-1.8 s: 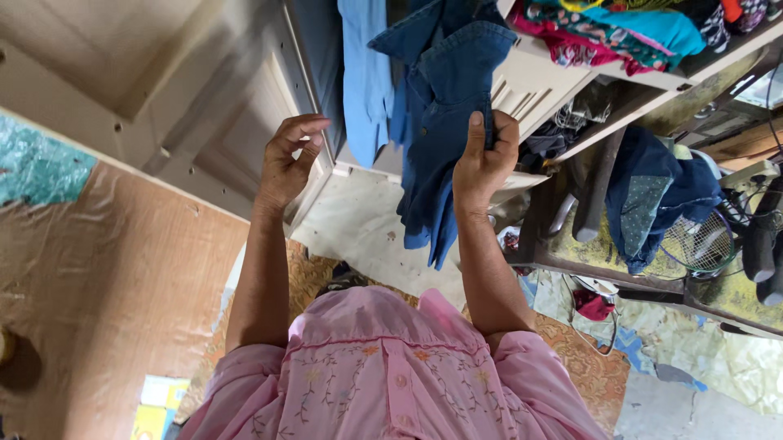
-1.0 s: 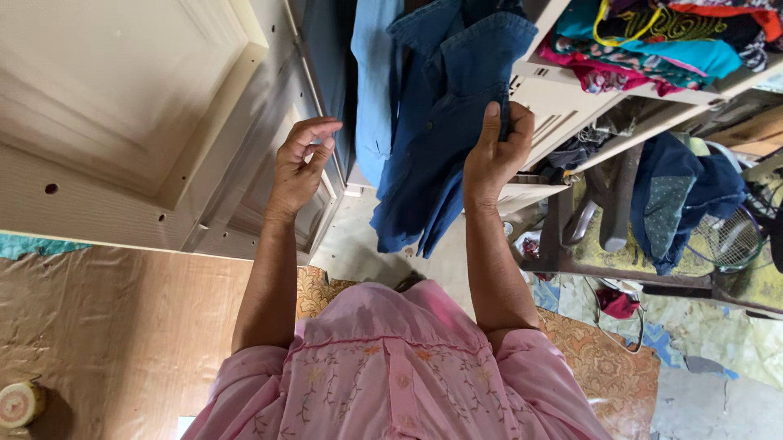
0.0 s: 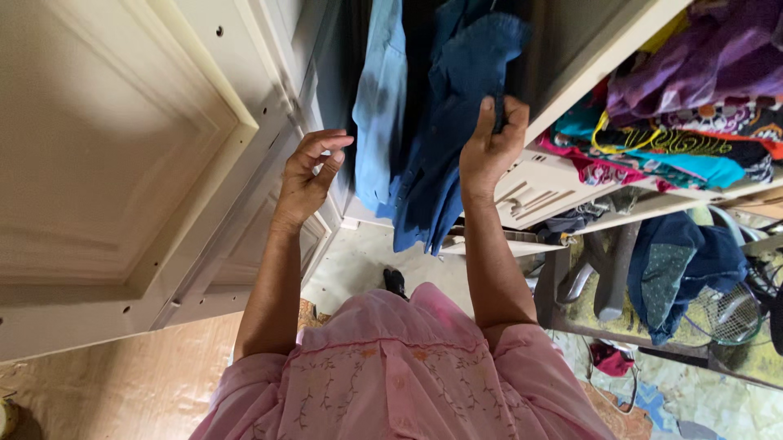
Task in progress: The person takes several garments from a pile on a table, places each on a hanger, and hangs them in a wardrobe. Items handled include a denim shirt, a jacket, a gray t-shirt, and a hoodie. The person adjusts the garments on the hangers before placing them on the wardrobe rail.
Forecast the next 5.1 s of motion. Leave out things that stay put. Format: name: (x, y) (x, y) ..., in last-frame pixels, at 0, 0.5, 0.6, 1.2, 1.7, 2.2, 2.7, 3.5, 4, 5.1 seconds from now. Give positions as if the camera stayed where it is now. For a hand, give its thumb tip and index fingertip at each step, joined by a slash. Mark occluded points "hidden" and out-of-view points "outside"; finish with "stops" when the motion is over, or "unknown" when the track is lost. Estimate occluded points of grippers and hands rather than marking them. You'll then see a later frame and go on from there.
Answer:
dark blue denim shirt: (455, 122) (450, 85) (445, 86) (392, 50) (357, 50) (364, 88) stops
left hand: (341, 152)/(349, 139) (333, 127)/(339, 116) (332, 126)/(338, 114) (313, 141)/(318, 129) (275, 161)/(276, 146) (270, 208)/(265, 189) (249, 262)/(241, 240) (251, 380)/(245, 362) outside outside
right hand: (491, 98)/(496, 107) outside outside (380, 1)/outside (313, 46)/outside (307, 133)/(305, 104) (285, 210)/(281, 196) (289, 292)/(279, 287) (278, 363)/(267, 360) outside

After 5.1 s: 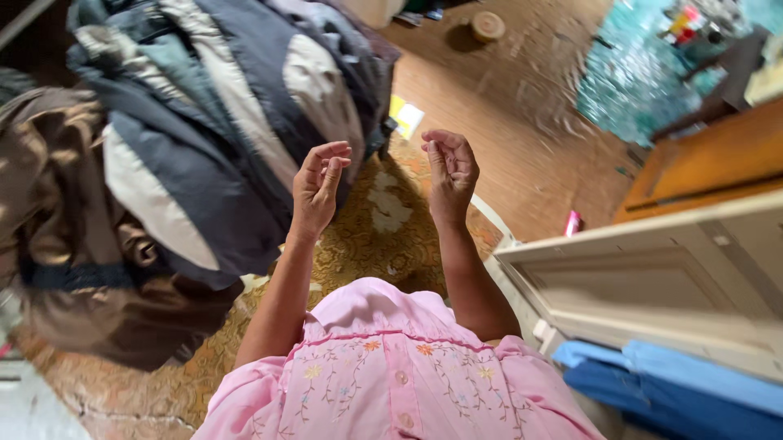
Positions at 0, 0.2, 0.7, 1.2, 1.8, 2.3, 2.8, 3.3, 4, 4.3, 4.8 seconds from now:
gray and beige hooded jacket on a hanger: (226, 128) (226, 128) (226, 128) (226, 128) (226, 128) (241, 127) (242, 123) (252, 125) (244, 122) (242, 124) (237, 122)
left hand: (338, 160)/(344, 147) (287, 159)/(293, 146) (223, 162)/(223, 148) (179, 120)/(173, 113) (192, 102)/(170, 98) (185, 92)/(161, 93) (166, 84)/(153, 65) (179, 125)/(180, 99) (146, 62)/(124, 58) (144, 62)/(136, 62) (135, 72)/(131, 70)
right hand: (433, 142)/(432, 136) (377, 132)/(374, 127) (300, 112)/(295, 108) (251, 55)/(246, 51) (233, 63)/(228, 43) (222, 61)/(221, 27) (222, 51)/(222, 41) (230, 64)/(224, 47) (211, 16)/(215, 13) (195, 33)/(194, 17) (197, 26)/(197, 25)

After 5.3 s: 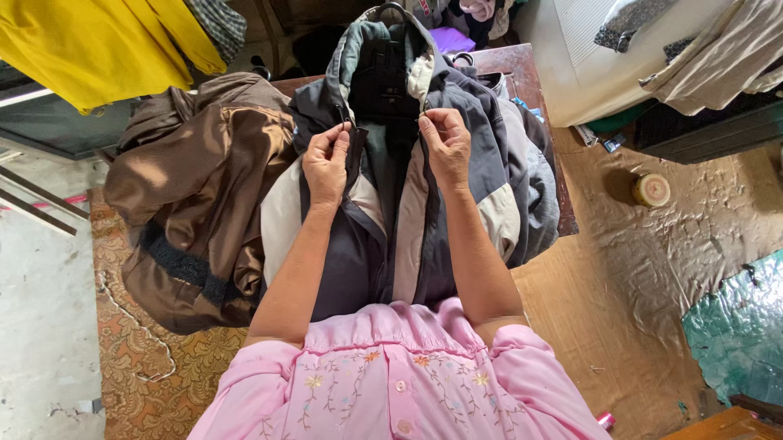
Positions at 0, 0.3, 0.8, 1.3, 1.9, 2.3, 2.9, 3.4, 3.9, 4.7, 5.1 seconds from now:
gray and beige hooded jacket on a hanger: (389, 189) (384, 189) (383, 181) (383, 172) (382, 172) (379, 170) (379, 169) (380, 173) (371, 180) (379, 185) (381, 183)
left hand: (345, 132)/(347, 125) (338, 134)/(336, 130) (338, 124)/(340, 121) (339, 118)/(348, 109) (344, 118)/(352, 107) (353, 124)/(353, 114) (352, 116)/(343, 117) (347, 120)/(337, 121) (310, 114)/(296, 118) (349, 132)/(341, 128) (347, 129)/(344, 126)
right hand: (422, 117)/(423, 116) (411, 117)/(417, 116) (404, 94)/(398, 91) (380, 103)/(376, 92) (372, 101)/(370, 92) (363, 105)/(364, 96) (366, 108)/(365, 104) (362, 119)/(361, 115) (394, 102)/(394, 97) (368, 128)/(368, 122) (370, 126)/(363, 121)

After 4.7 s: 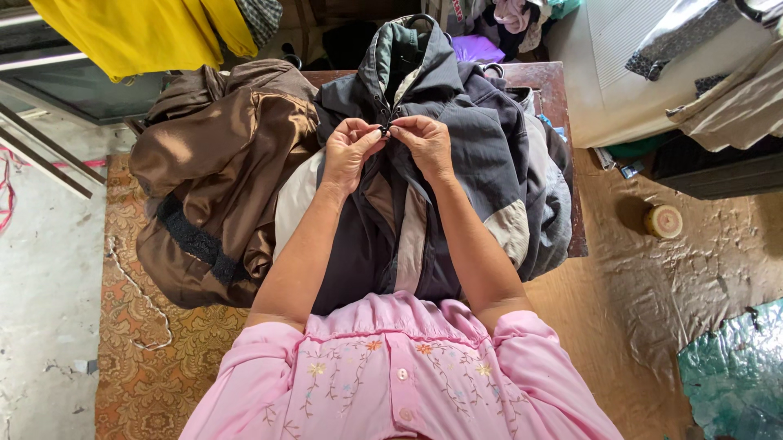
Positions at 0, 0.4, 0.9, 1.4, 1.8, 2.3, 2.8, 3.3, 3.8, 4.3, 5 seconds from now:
gray and beige hooded jacket on a hanger: (398, 186) (400, 184) (397, 178) (400, 177) (397, 180) (397, 183) (400, 182) (402, 175) (402, 171) (405, 166) (412, 236)
left hand: (375, 131)/(368, 126) (373, 128)/(370, 125) (381, 126)/(376, 114) (390, 120)/(382, 116) (351, 105)/(333, 112) (375, 125)/(366, 121) (377, 124)/(377, 113) (367, 120)/(362, 107) (377, 115)/(372, 101) (367, 99)/(343, 71) (414, 169)/(394, 147)
right hand: (394, 129)/(394, 123) (396, 127)/(389, 121) (394, 118)/(391, 119) (401, 115)/(398, 116) (427, 106)/(424, 107) (403, 118)/(404, 112) (406, 130)/(397, 124) (448, 105)/(464, 82) (446, 107)/(457, 94) (447, 108)/(467, 99) (486, 204)/(517, 188)

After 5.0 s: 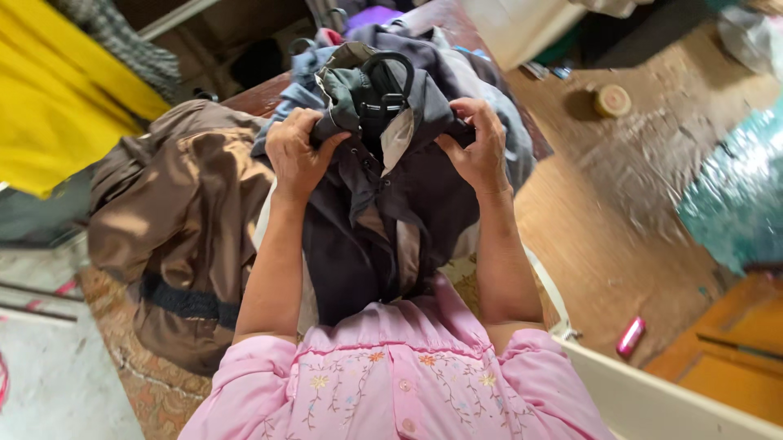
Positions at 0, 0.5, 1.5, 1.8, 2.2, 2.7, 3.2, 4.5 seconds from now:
gray and beige hooded jacket on a hanger: (382, 196) (453, 222) (632, 303) (627, 311) (652, 346) (679, 386) (654, 429) outside
left hand: (354, 131)/(326, 121) (455, 173)/(426, 157) (631, 273)/(607, 243) (634, 272)/(622, 237) (650, 251)/(655, 240) (698, 292)/(715, 279) (698, 380)/(718, 367) outside
right hand: (435, 136)/(454, 106) (528, 204)/(545, 183) (689, 328)/(725, 317) (659, 352)/(678, 368) (712, 397)/(715, 414) (697, 435)/outside outside outside

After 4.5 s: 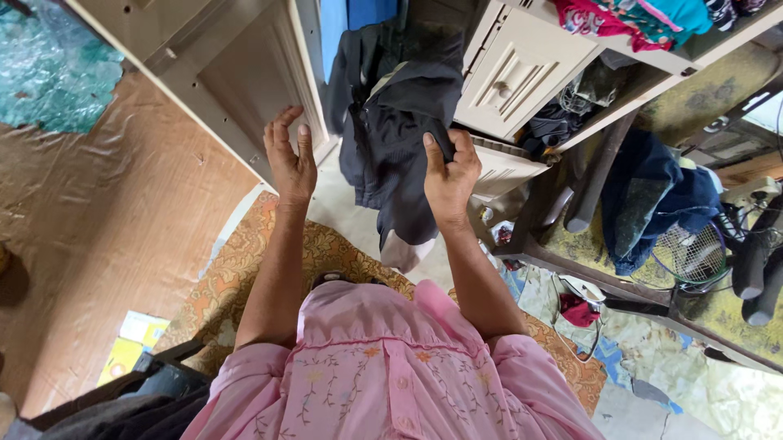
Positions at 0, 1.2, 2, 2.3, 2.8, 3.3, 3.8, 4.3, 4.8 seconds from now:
gray and beige hooded jacket on a hanger: (398, 134) outside outside outside outside outside outside outside outside
left hand: (304, 124)/(300, 111) outside outside outside outside outside outside outside outside
right hand: (429, 136)/(438, 142) outside outside outside outside outside outside outside outside

